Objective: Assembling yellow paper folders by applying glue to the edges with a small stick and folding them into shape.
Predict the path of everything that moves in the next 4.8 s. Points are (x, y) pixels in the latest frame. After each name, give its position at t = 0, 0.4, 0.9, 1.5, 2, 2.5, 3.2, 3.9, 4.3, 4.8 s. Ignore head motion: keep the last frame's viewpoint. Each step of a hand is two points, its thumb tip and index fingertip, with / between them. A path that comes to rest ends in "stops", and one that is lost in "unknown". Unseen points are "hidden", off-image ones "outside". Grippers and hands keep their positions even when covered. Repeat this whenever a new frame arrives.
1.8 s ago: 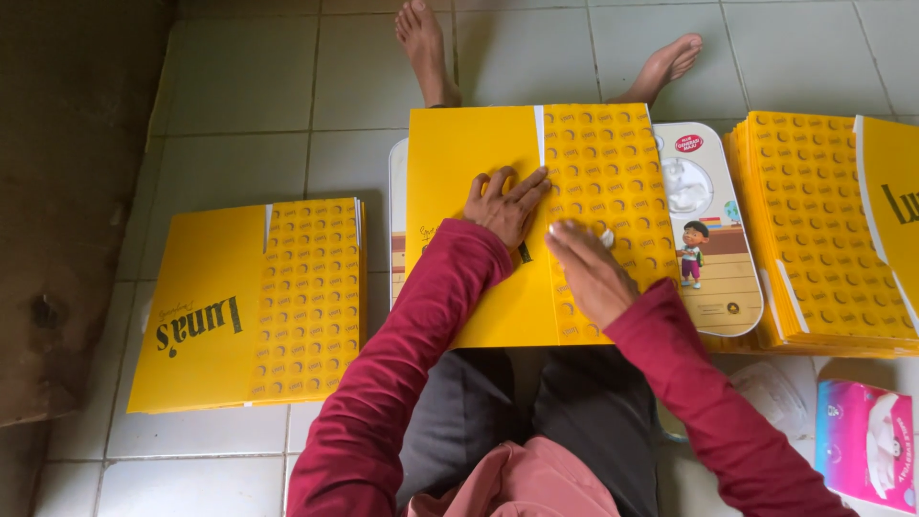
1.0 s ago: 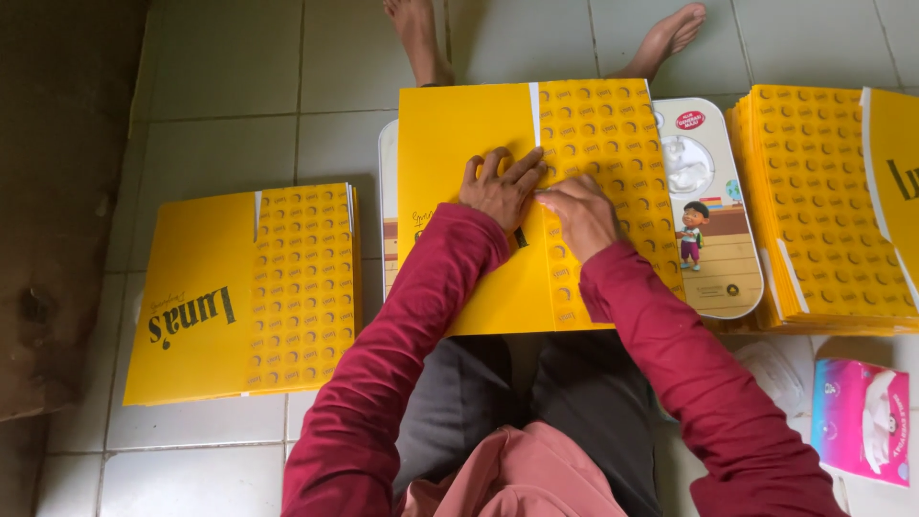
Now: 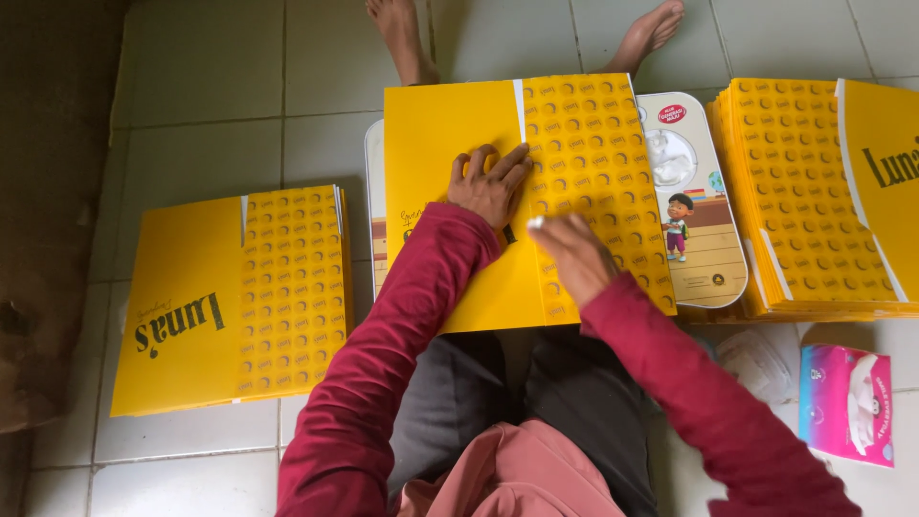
small white tissue wad: (537, 224) (534, 257) (534, 203) (523, 156) (532, 269) (521, 162) (519, 176) (534, 292) (517, 160) (537, 302)
left hand: (518, 177)/(525, 164) (515, 177)/(525, 164) (512, 179)/(525, 161) (503, 166)/(518, 155) (498, 162)/(519, 148) (499, 162)/(521, 145) (499, 163)/(523, 141) stops
right hand: (542, 234)/(522, 230) (554, 297)/(536, 265) (551, 233)/(526, 213) (544, 188)/(517, 168) (555, 294)/(530, 271) (535, 196)/(517, 176) (540, 199)/(518, 184) (556, 309)/(538, 297) (532, 186)/(517, 172) (558, 324)/(540, 311)

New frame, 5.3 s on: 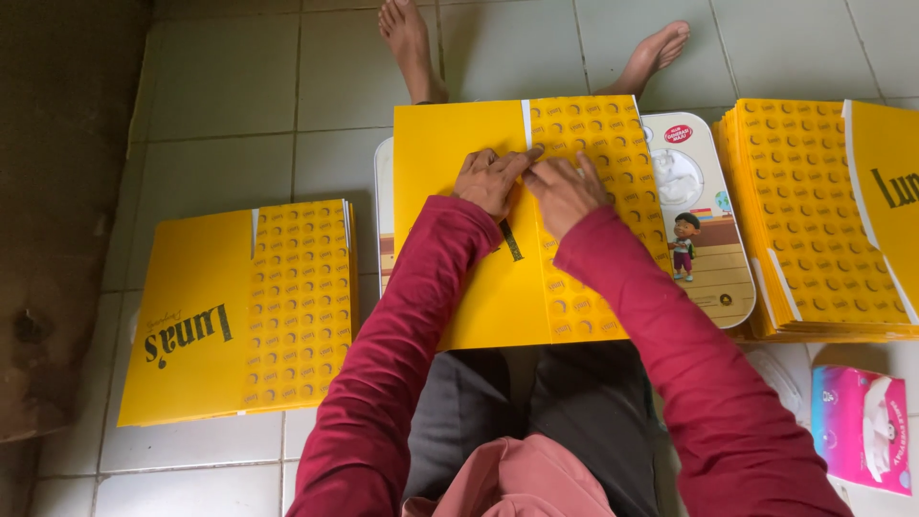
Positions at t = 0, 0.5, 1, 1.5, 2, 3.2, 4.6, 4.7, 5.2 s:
small white tissue wad: (528, 174) (546, 322) (528, 172) (551, 323) (539, 246) (542, 254) (546, 279) (552, 316) (556, 319)
left hand: (514, 175)/(534, 156) (509, 175)/(535, 151) (510, 176)/(531, 158) (532, 192)/(537, 165) (543, 207)/(539, 170) (524, 179)/(535, 167) (543, 189)/(535, 148) stops
right hand: (548, 194)/(528, 182) (569, 344)/(548, 327) (562, 198)/(528, 179) (573, 350)/(552, 330) (570, 265)/(540, 253) (564, 269)/(542, 264) (560, 298)/(542, 288) (565, 333)/(550, 320) (563, 335)/(554, 325)

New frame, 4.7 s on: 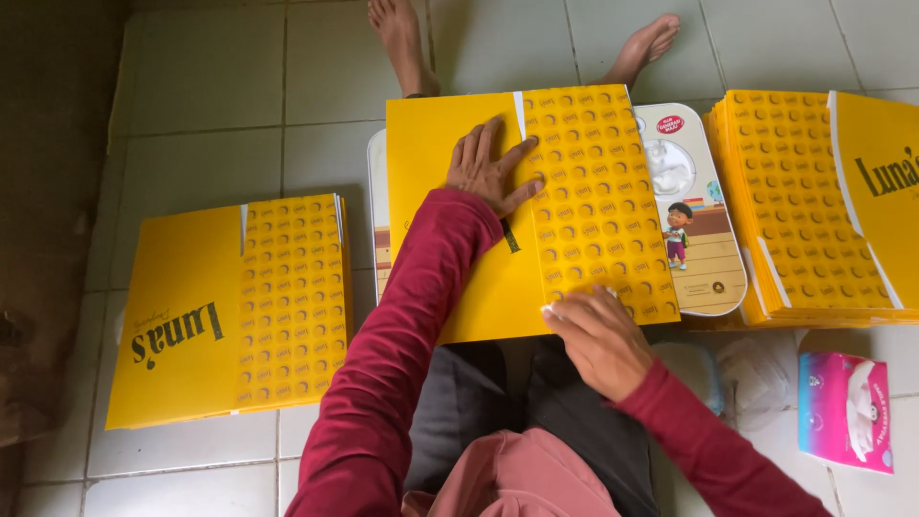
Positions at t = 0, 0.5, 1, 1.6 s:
small white tissue wad: (549, 309) (552, 312) (540, 251) (581, 307)
right hand: (562, 326)/(547, 313) (560, 328)/(550, 318) (536, 347)/(539, 259) (597, 326)/(583, 312)

